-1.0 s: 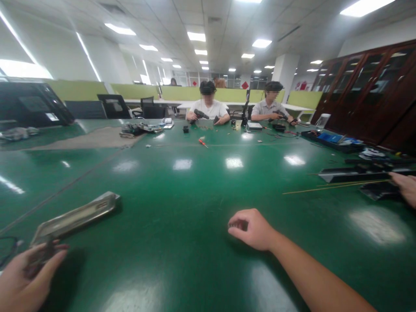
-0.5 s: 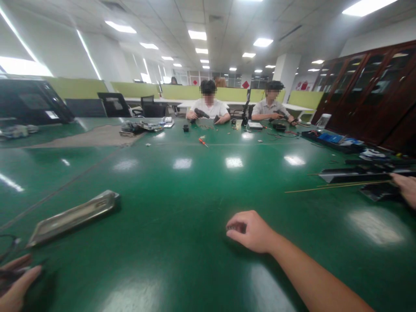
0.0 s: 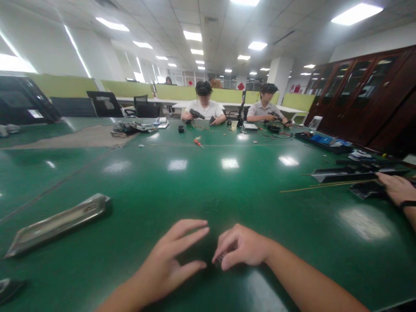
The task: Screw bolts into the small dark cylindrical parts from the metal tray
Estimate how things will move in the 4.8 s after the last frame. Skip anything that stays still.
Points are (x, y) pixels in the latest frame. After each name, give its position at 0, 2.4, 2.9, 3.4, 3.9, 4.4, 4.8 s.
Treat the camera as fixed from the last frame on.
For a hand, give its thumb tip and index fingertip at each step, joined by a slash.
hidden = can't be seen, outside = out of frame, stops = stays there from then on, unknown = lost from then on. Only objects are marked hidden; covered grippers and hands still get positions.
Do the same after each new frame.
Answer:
dark cylindrical metal part: (6, 289) hidden hidden (155, 201) (200, 248) (198, 250) (201, 247)
right hand: (220, 275)/(211, 264) (226, 275)/(212, 258) (225, 276)/(212, 259) (227, 231)/(220, 219) (238, 207)/(223, 216) (219, 265)/(213, 235) (218, 270)/(212, 241)

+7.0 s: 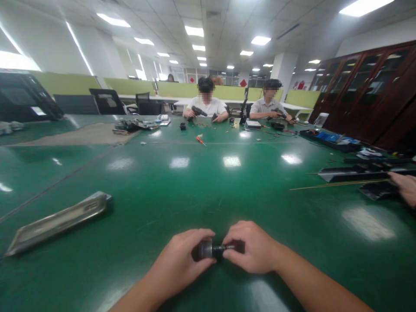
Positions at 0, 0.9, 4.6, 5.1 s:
dark cylindrical metal part: (205, 250) (205, 248) (16, 276) (74, 238)
right hand: (225, 256)/(224, 252) (226, 254)/(227, 250) (227, 305)/(212, 272) (227, 306)/(212, 273)

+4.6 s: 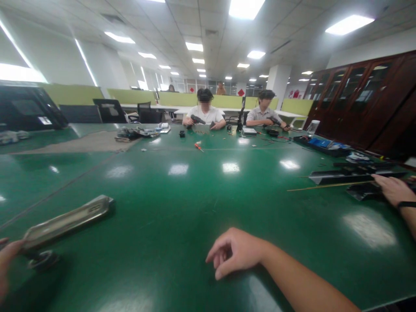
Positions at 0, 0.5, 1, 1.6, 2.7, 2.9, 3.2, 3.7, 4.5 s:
dark cylindrical metal part: (42, 259) (85, 231) (112, 215) (203, 259) (205, 256) (205, 256) (205, 257) (204, 257) (201, 255)
small metal bolt: hidden hidden hidden (221, 245) (224, 253) stops
right hand: (217, 293)/(205, 267) (217, 294)/(206, 267) (218, 259)/(212, 245) (219, 257)/(220, 247) (218, 265)/(218, 263) (218, 265)/(219, 263) (219, 266)/(219, 262) (220, 264)/(219, 260) (223, 260)/(222, 258)

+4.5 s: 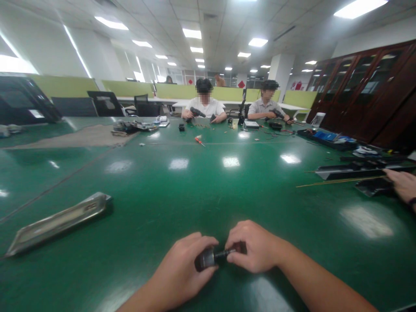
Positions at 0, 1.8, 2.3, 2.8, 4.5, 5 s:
dark cylindrical metal part: (207, 258) hidden hidden (21, 264) (21, 264) (110, 227)
small metal bolt: (231, 251) (231, 242) (229, 246) (222, 259) hidden hidden
right hand: (230, 261)/(229, 259) (232, 247)/(231, 245) (232, 253)/(230, 250) (227, 271)/(217, 264) (229, 276)/(218, 258) (232, 288)/(217, 263)

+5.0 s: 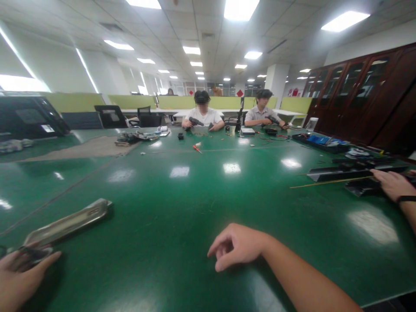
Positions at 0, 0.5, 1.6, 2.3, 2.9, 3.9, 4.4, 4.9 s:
dark cylindrical metal part: (115, 225) (151, 211) (195, 251) (198, 254) (197, 253) (194, 249) (193, 249) (192, 246)
right hand: (217, 282)/(207, 261) (216, 248)/(212, 237) (210, 263)/(210, 249) (209, 260)/(209, 259) (210, 260)/(209, 258) (214, 253)/(213, 252) (215, 252)/(214, 250) (216, 250)/(215, 249)

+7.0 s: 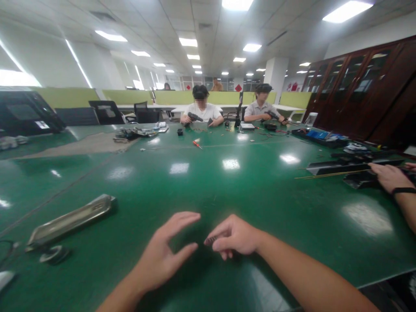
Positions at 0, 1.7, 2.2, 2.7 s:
right hand: (208, 252)/(201, 247) (216, 265)/(205, 252) (217, 269)/(204, 250) (218, 235)/(211, 225)

